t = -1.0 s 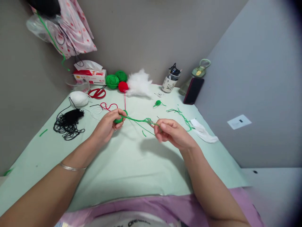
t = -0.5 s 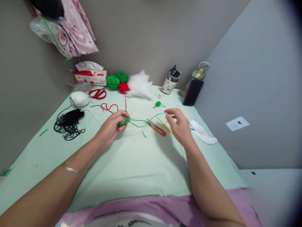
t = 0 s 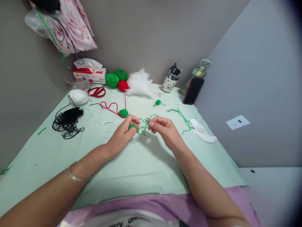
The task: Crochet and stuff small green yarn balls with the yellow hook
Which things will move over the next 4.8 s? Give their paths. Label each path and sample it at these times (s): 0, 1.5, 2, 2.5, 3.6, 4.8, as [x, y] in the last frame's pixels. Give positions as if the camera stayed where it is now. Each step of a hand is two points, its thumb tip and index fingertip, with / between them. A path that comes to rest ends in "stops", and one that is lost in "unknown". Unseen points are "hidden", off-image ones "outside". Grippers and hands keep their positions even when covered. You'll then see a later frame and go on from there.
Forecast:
small green crocheted ball in progress: [133, 128] [128, 127] [136, 130] [139, 133] [143, 131] [151, 126]
yellow crochet hook: hidden [165, 123] [171, 116] [167, 116] [162, 126] [166, 128]
left hand: [137, 129]/[139, 124] [131, 127]/[134, 120] [141, 127]/[143, 125] [144, 130]/[146, 128] [146, 125]/[148, 127] [149, 128]/[149, 141]
right hand: [147, 123]/[149, 127] [168, 124]/[165, 123] [166, 116]/[166, 117] [165, 115]/[165, 116] [155, 128]/[148, 125] [152, 128]/[151, 122]

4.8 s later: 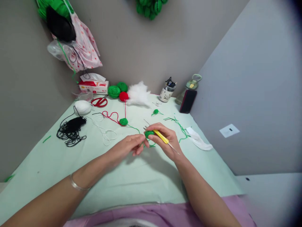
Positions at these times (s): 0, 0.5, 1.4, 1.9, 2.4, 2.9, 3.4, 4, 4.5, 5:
small green crocheted ball in progress: [149, 134] [147, 134] [149, 130] [144, 130] [142, 129] [145, 130] [147, 127] [150, 123] [149, 124] [148, 126]
yellow crochet hook: [161, 136] [159, 132] [161, 131] [154, 130] [150, 127] [162, 126] [169, 121] [170, 117] stops
left hand: [147, 136]/[146, 148] [131, 113]/[122, 127] [147, 135]/[145, 121] [147, 132]/[141, 124] [144, 133]/[141, 123] [149, 134]/[148, 121] [147, 133]/[149, 114] [151, 128]/[150, 112] [148, 129]/[154, 114] [146, 131]/[155, 120]
right hand: [149, 136]/[148, 131] [147, 134]/[147, 130] [149, 130]/[150, 125] [147, 128]/[144, 124] [145, 129]/[142, 121] [152, 128]/[149, 122] [156, 122]/[151, 120] [161, 117]/[158, 117] [165, 114]/[159, 120] [162, 118]/[157, 123]

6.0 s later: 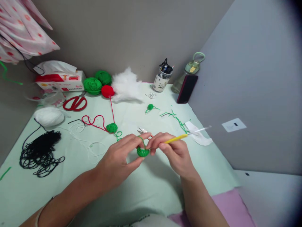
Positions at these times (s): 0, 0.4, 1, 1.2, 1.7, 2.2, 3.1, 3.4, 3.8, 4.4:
small green crocheted ball in progress: [143, 152] [143, 147] [147, 149] [145, 147] [144, 147] [138, 147] [144, 148] [145, 149] [146, 152] [142, 152]
yellow crochet hook: [176, 139] [170, 178] [161, 182] [175, 175] [163, 179] [179, 151] [175, 138] [175, 142] [172, 137] [172, 132]
left hand: [140, 152]/[150, 141] [143, 149]/[142, 128] [149, 151]/[144, 129] [149, 148]/[147, 129] [147, 147]/[142, 127] [142, 150]/[144, 127] [144, 145]/[151, 129] [146, 147]/[151, 131] [146, 150]/[153, 130] [140, 148]/[152, 135]
right hand: [157, 144]/[151, 151] [150, 156]/[142, 152] [148, 158]/[139, 158] [156, 155]/[148, 154] [150, 154]/[143, 151] [159, 148]/[154, 146] [162, 139]/[154, 139] [159, 140]/[154, 141] [159, 139]/[153, 141] [165, 132]/[161, 138]

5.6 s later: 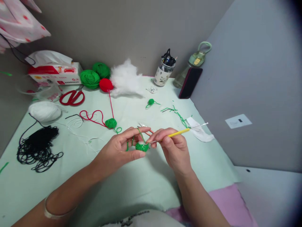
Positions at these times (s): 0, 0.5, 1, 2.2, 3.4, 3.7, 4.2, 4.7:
yellow crochet hook: [177, 134] [172, 143] [166, 152] [185, 167] [177, 137] [176, 143] [175, 132] [173, 143]
left hand: [148, 151]/[150, 129] [143, 151]/[150, 133] [143, 151]/[150, 133] [147, 147]/[151, 128] [147, 150]/[151, 131] [151, 153]/[152, 133] [148, 154]/[152, 136] [144, 153]/[150, 142]
right hand: [164, 137]/[156, 140] [154, 146]/[148, 150] [151, 151]/[144, 154] [161, 154]/[157, 150] [163, 139]/[156, 141] [157, 142]/[151, 141] [164, 136]/[156, 142] [156, 145]/[148, 149]

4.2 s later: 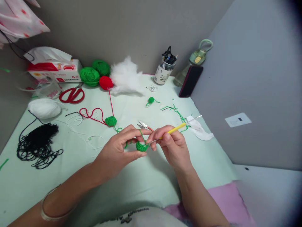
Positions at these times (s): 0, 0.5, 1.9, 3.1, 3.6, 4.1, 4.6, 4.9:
small green crocheted ball in progress: [142, 146] [139, 146] [138, 141] [138, 145] [143, 147] [141, 147] [144, 147] [141, 146]
yellow crochet hook: [175, 129] [173, 140] [183, 146] [175, 131] [175, 142] [174, 131] [174, 140] [178, 135]
left hand: [147, 151]/[152, 133] [143, 151]/[150, 140] [143, 146]/[145, 123] [138, 139]/[153, 133] [150, 154]/[153, 129] [149, 153]/[153, 130] [150, 154]/[152, 131] [148, 152]/[151, 130]
right hand: [164, 133]/[156, 139] [156, 142]/[148, 146] [162, 143]/[157, 139] [167, 132]/[161, 136] [156, 140]/[150, 141] [162, 135]/[154, 139] [158, 139]/[151, 139] [163, 137]/[155, 140]

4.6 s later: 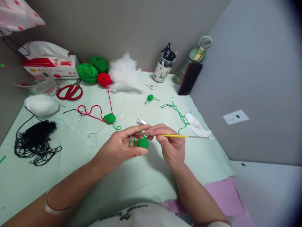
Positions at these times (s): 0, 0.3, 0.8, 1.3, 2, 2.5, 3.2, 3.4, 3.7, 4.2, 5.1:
small green crocheted ball in progress: [143, 143] [140, 142] [138, 143] [138, 143] [143, 138] [144, 141] [136, 139] [136, 139] [141, 140] [141, 141] [146, 150]
yellow crochet hook: [173, 136] [177, 130] [174, 135] [172, 142] [164, 168] [178, 168] [183, 133] [178, 129] [173, 134] [170, 137] [165, 136]
left hand: [149, 149]/[150, 127] [147, 148]/[150, 126] [142, 146]/[150, 132] [141, 145]/[148, 139] [144, 139]/[145, 122] [146, 139]/[152, 126] [138, 129]/[150, 125] [136, 127]/[151, 127] [144, 139]/[149, 124] [149, 146]/[146, 119] [147, 144]/[155, 128]
right hand: [157, 134]/[150, 135] [162, 133]/[154, 135] [157, 138]/[148, 143] [154, 143]/[144, 145] [150, 144]/[142, 142] [156, 150]/[150, 146] [167, 133]/[161, 133] [167, 130]/[161, 132] [159, 135]/[151, 134] [154, 136]/[148, 136] [158, 139]/[153, 142]

